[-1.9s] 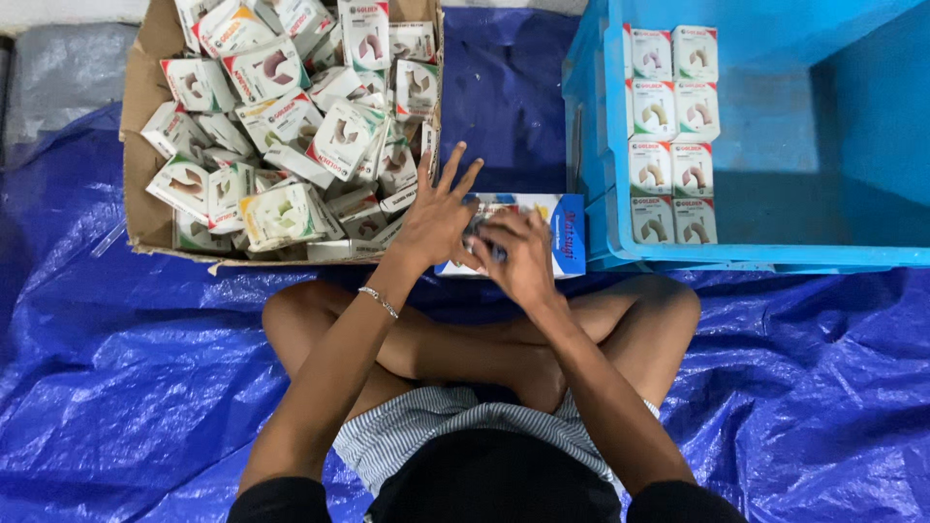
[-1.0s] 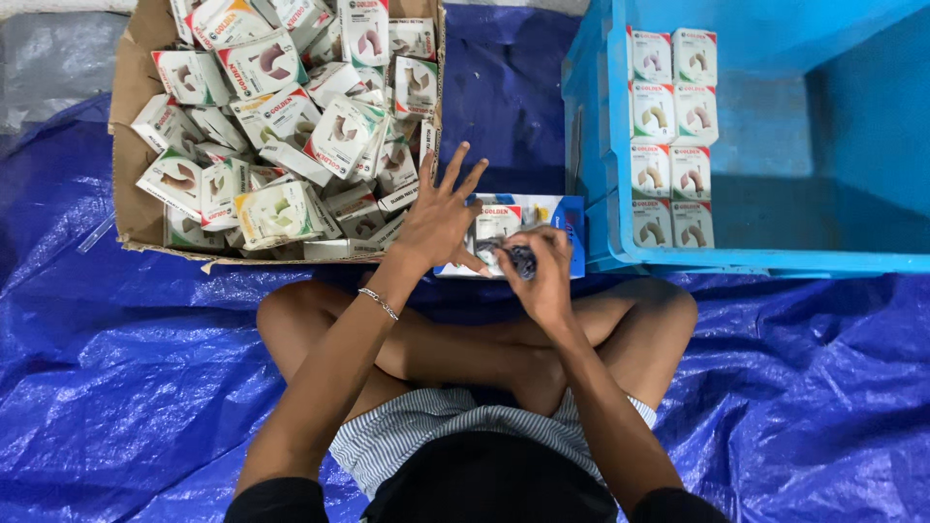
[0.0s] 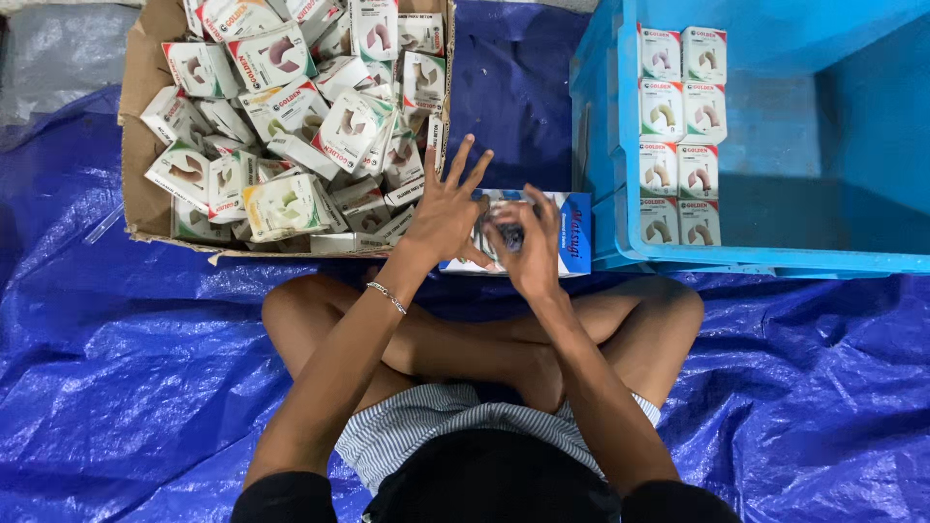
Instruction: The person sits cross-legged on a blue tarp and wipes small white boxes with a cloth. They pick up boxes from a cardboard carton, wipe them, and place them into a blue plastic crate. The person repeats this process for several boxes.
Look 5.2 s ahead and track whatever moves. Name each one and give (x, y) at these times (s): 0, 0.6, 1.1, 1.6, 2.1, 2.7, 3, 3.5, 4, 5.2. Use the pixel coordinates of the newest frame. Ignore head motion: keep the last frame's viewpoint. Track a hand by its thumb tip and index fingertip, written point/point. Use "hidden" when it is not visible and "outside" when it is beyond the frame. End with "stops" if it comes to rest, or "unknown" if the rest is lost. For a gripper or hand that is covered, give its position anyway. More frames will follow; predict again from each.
dark patterned cloth: (506, 234) (506, 232) (524, 223) (536, 230) (534, 253) (538, 254) (509, 232) (523, 217) (537, 227) (543, 234)
right hand: (484, 227)/(499, 217) (486, 222)/(500, 215) (504, 214)/(515, 204) (516, 221)/(530, 213) (511, 249)/(523, 239) (516, 244)/(529, 239) (489, 219)/(500, 213) (501, 208)/(515, 202) (515, 217)/(529, 210) (519, 224)/(535, 220)

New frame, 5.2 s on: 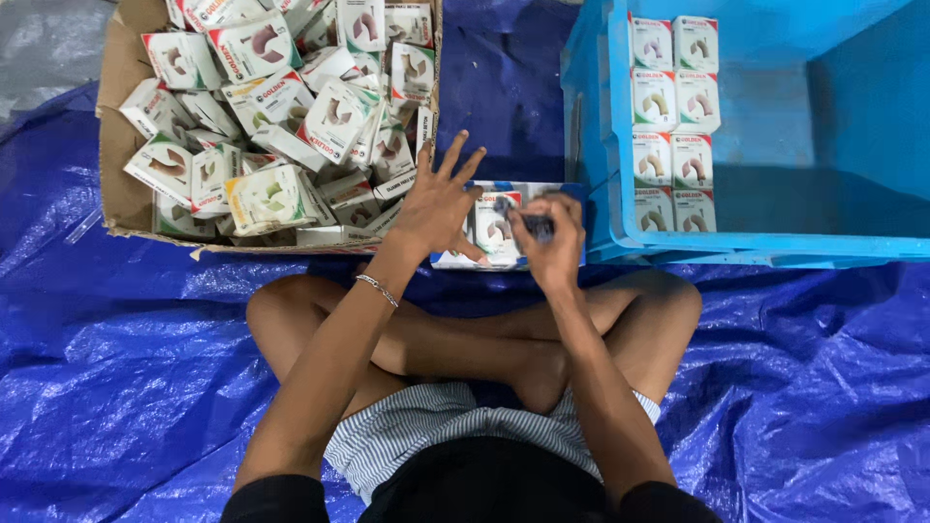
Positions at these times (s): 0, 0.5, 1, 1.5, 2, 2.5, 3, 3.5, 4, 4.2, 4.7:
dark patterned cloth: (535, 225) (529, 250) (525, 217) (532, 219) (516, 219) (513, 187) (520, 226) (523, 188) (517, 223) (524, 190) (524, 217)
left hand: (482, 263)/(477, 194) (484, 260)/(476, 194) (486, 264)/(478, 192) (482, 261)/(482, 191) (489, 258)/(484, 190) (493, 265)/(486, 183) (489, 260)/(490, 181) (501, 266)/(491, 182) stops
right hand: (510, 216)/(527, 212) (499, 248)/(513, 239) (493, 266)/(513, 182) (501, 264)/(515, 180) (490, 252)/(495, 197) (506, 195)/(499, 178) (492, 234)/(490, 228) (497, 198)/(497, 189) (493, 239)/(497, 228) (497, 197)/(501, 184) (498, 264)/(513, 180)

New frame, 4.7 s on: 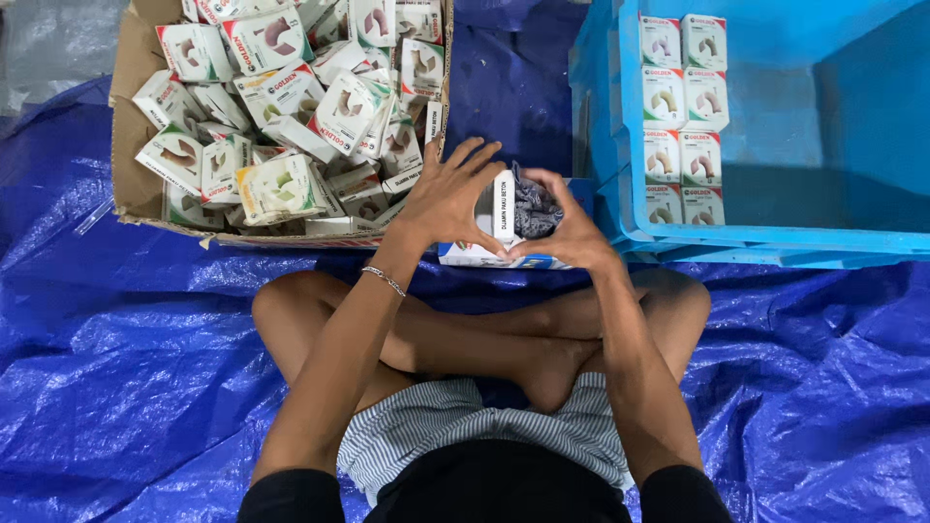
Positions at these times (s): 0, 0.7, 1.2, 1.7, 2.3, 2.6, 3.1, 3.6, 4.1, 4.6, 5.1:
dark patterned cloth: (535, 209) (533, 213) (550, 195) (512, 192) (538, 222) (520, 210) (532, 204) (518, 234) (509, 232) (516, 197) (540, 219)
left hand: (511, 261)/(503, 169) (511, 263)/(508, 168) (503, 264)/(506, 180) (501, 255)/(489, 193) stops
right hand: (508, 256)/(524, 173) (504, 253)/(515, 169) (529, 203)/(528, 181) (509, 193)/(508, 178) (520, 220)/(528, 215) (498, 205)/(506, 199) (518, 197)/(525, 193) (502, 230)/(508, 225) (491, 228)/(497, 227) (503, 195)/(509, 192) (527, 209)/(530, 209)

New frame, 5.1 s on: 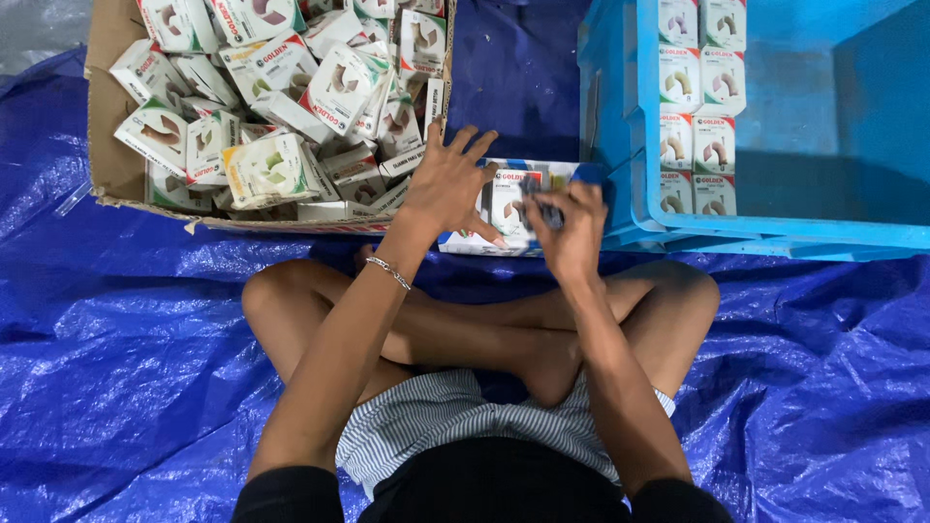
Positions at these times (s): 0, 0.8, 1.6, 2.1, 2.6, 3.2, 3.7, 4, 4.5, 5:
dark patterned cloth: (545, 208) (543, 192) (542, 190) (533, 233) (512, 206) (552, 201) (559, 222) (559, 231) (556, 195) (557, 244)
right hand: (531, 196)/(534, 197) (529, 182)/(534, 180) (525, 181)/(532, 177) (514, 228)/(521, 226) (493, 198)/(497, 192) (544, 188)/(548, 188) (548, 205)/(550, 224) (547, 213)/(547, 230) (548, 175)/(545, 194) (531, 238)/(551, 233)

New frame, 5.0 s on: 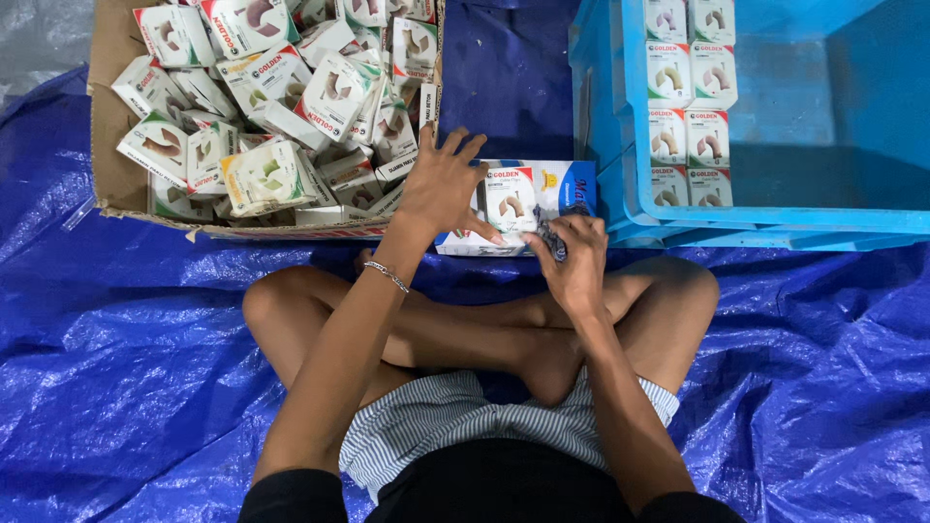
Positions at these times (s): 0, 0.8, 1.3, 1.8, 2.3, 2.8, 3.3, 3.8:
small white Golden box: (510, 199) (500, 194) (498, 194) (497, 191) stops
dark patterned cloth: (552, 241) (550, 182) (551, 233) (545, 181) (542, 220) (553, 190) (539, 194) (539, 224)
left hand: (506, 240)/(485, 173) (504, 216)/(483, 172) (503, 213)/(485, 173) (501, 210)/(488, 171) (502, 209)/(478, 167) (508, 199)/(481, 161) (507, 230)/(478, 165) (508, 224)/(468, 160)
right hand: (525, 236)/(546, 231) (538, 168)/(544, 166) (533, 215)/(536, 219) (533, 162)/(538, 162) (511, 235)/(535, 202) (528, 184)/(538, 169) (517, 175)/(520, 181) (523, 211)/(526, 210)

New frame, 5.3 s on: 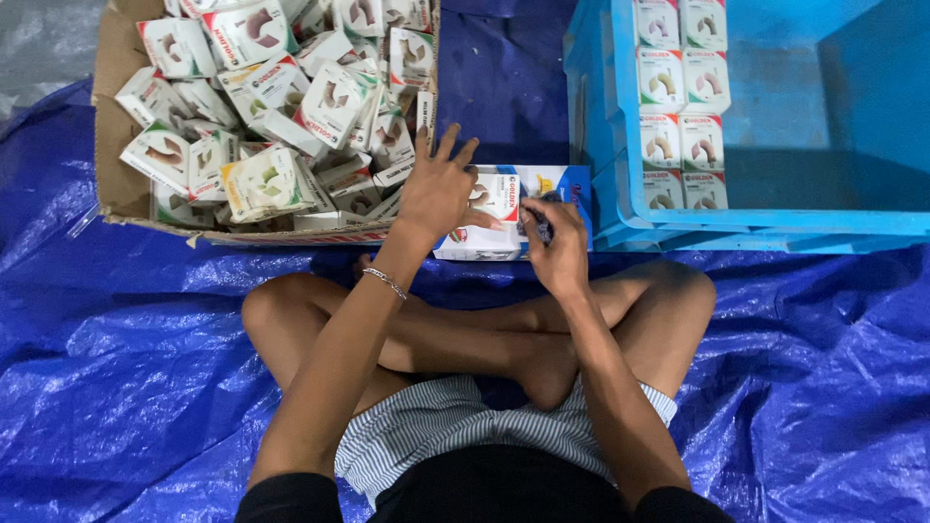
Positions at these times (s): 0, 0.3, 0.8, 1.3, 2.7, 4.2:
small white Golden box: (491, 198) (490, 197) (490, 196) (496, 205) (475, 184) (686, 123)
dark patterned cloth: (539, 221) (537, 185) (532, 233) (541, 184) (513, 180) hidden
left hand: (498, 226)/(473, 176) (497, 224)/(473, 177) (501, 226)/(471, 175) (510, 229)/(478, 167) (469, 227)/(459, 146) (660, 170)/(669, 96)
right hand: (525, 215)/(523, 200) (525, 179)/(528, 163) (516, 232)/(529, 207) (538, 182)/(545, 157) (518, 181)/(507, 152) (705, 161)/(700, 92)

